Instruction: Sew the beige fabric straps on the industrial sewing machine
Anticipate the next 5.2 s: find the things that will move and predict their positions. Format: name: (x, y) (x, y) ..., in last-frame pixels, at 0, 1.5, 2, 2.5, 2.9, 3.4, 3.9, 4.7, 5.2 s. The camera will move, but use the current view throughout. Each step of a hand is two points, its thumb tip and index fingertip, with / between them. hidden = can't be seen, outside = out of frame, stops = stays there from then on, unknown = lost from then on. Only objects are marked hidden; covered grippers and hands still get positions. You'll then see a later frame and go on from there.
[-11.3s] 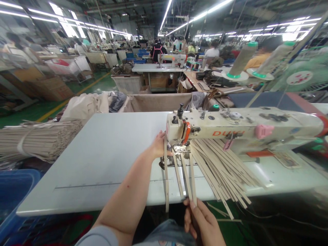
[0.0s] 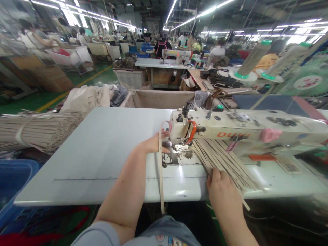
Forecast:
bunch of beige fabric straps: (210, 164) (195, 189) (187, 189) (189, 186) (190, 183) (190, 184) (190, 186) stops
right hand: (213, 175)/(212, 173) (190, 208)/(187, 211) (186, 212)/(182, 209) (183, 204)/(183, 209) (183, 201)/(181, 205) (183, 201)/(182, 204) (184, 200)/(182, 205) (190, 201)/(183, 202) (189, 201)/(183, 205)

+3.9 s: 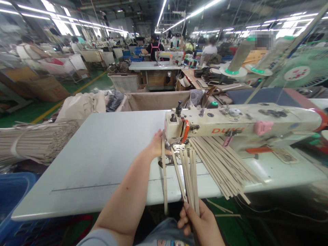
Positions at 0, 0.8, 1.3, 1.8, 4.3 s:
right hand: (184, 199)/(183, 205) (190, 200)/(185, 202) (190, 199)/(184, 205) (189, 200)/(184, 202) (182, 193)/(182, 191)

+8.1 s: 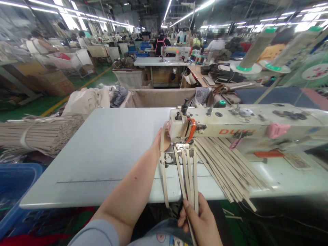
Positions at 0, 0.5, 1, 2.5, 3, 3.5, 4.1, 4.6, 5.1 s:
right hand: (183, 196)/(185, 200) (184, 195)/(186, 199) (185, 197)/(186, 201) (190, 201)/(183, 207) (190, 202)/(184, 202) (186, 197)/(187, 190) (184, 192)/(186, 188) (184, 192)/(184, 187) (189, 198)/(184, 204)

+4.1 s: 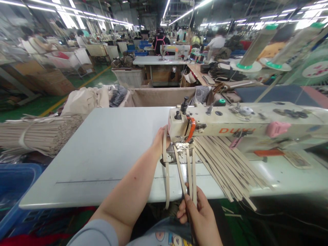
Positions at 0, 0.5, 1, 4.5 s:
left hand: (172, 135)/(176, 130) (171, 136)/(173, 130) (173, 152)/(173, 131) (172, 137)/(175, 129)
right hand: (184, 191)/(186, 188) (184, 192)/(184, 187) (189, 198)/(184, 203) (185, 191)/(185, 184)

